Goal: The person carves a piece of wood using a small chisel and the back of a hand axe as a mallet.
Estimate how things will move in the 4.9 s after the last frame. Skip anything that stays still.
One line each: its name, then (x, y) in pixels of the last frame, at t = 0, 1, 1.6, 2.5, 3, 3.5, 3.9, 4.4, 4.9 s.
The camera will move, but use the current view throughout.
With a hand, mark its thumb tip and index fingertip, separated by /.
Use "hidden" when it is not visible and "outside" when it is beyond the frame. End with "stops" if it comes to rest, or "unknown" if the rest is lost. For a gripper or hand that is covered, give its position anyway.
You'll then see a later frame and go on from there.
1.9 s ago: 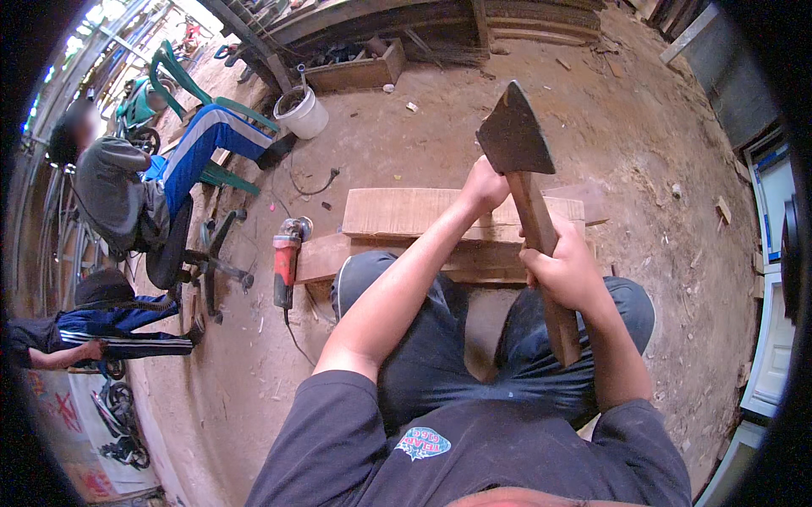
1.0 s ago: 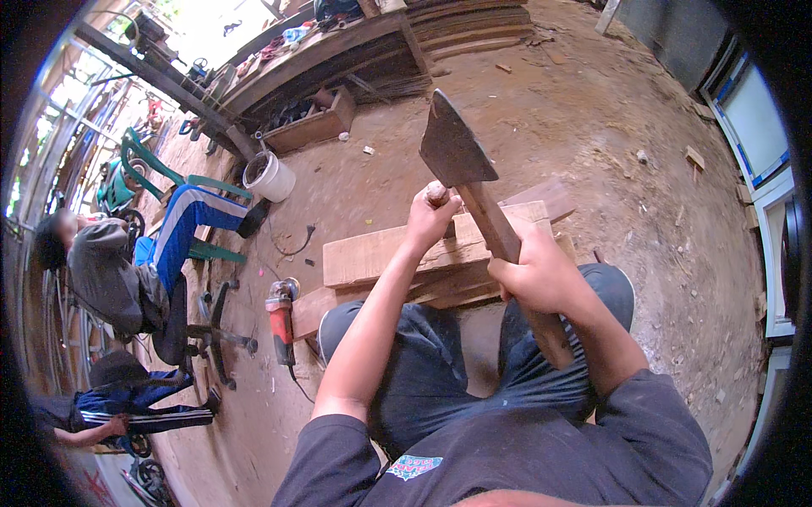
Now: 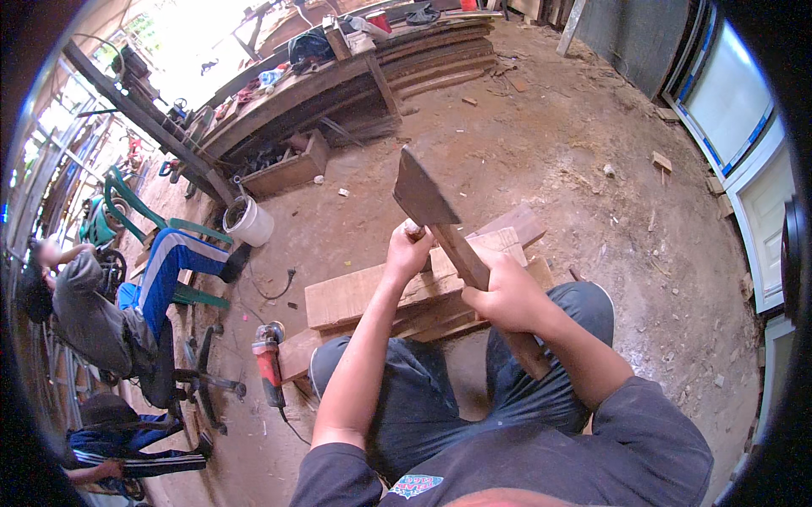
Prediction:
hand axe with wooden handle: (462, 253) (448, 268) (477, 261) (480, 234) (477, 194) (467, 217) (472, 261) (476, 216) (466, 177)
small chisel with wooden handle: (420, 247) (420, 260) (421, 236) (432, 235) (425, 241) (424, 242) (427, 245) (428, 240) (420, 241)
left hand: (430, 231)/(431, 231) (430, 230)/(427, 227) (442, 225)/(430, 225) (446, 229)/(436, 225) (439, 234)/(430, 228) (437, 233)/(429, 233) (441, 231)/(433, 230) (438, 234)/(431, 232) (434, 234)/(427, 234)
right hand: (466, 288)/(460, 268) (448, 295)/(449, 282) (471, 276)/(461, 262) (464, 264)/(472, 255) (443, 234)/(453, 224) (452, 254)/(459, 243) (471, 285)/(472, 275) (457, 250)/(465, 241) (439, 232)/(452, 220)

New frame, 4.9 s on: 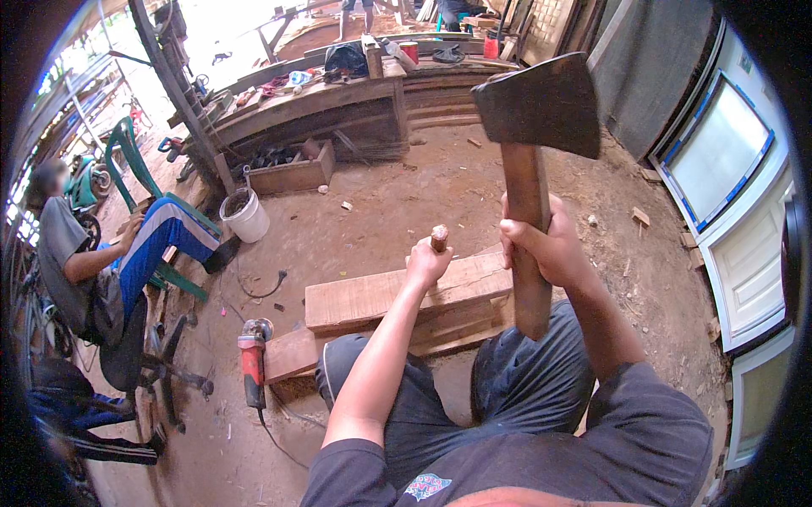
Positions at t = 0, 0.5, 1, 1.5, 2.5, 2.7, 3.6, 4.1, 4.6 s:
hand axe with wooden handle: (528, 188) (511, 230) (498, 274) (506, 288) (492, 304) (490, 304) (490, 304) (490, 303) (479, 308)
left hand: (451, 249)/(441, 249) (450, 248)/(443, 248) (450, 244)/(443, 245) (452, 247)/(436, 240) (446, 234)/(435, 223) (445, 236)/(434, 226) stops
right hand: (502, 227)/(508, 221) (505, 255)/(510, 246) (490, 291)/(495, 287) (491, 273)/(487, 287) (479, 288)/(472, 298) (477, 288)/(470, 297) (478, 288)/(471, 297) (479, 289)/(472, 297) (466, 307)/(466, 311)

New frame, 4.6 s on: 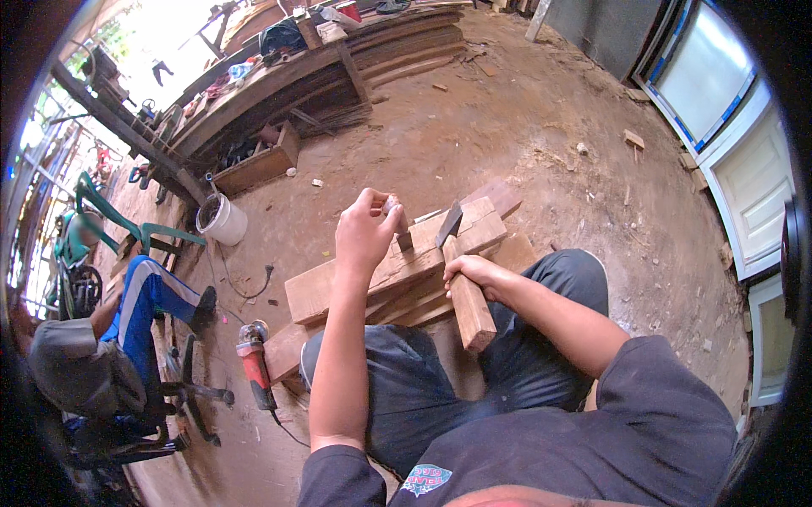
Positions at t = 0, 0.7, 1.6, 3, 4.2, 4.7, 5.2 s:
hand axe with wooden handle: (459, 273) (473, 252) (474, 200) (449, 211) (492, 235) (484, 228) (420, 105)
small chisel with wooden handle: (400, 223) (401, 219) (400, 220) (406, 214) (397, 220) (406, 219) (425, 214)
left hand: (399, 207)/(387, 204) (415, 216)/(386, 187) (416, 207)/(406, 212) (414, 204)/(409, 203) (414, 211)/(404, 215) (430, 220)/(417, 216) (432, 226)/(424, 218)
right hand: (444, 274)/(445, 279) (463, 267)/(461, 263) (465, 225)/(464, 218) (445, 245)/(458, 233) (471, 220)/(469, 232) (466, 224)/(460, 235) (410, 109)/(412, 115)

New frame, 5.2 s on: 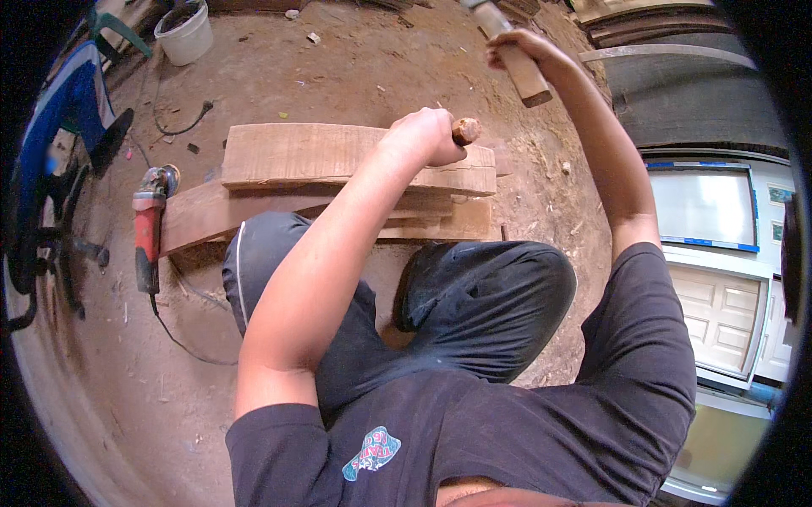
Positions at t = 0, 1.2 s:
hand axe with wooden handle: (505, 41) (480, 88)
small chisel with wooden handle: (453, 137) (461, 160)
left hand: (456, 154)/(444, 139) (451, 175)/(445, 163)
right hand: (495, 36)/(488, 42) (483, 92)/(493, 102)

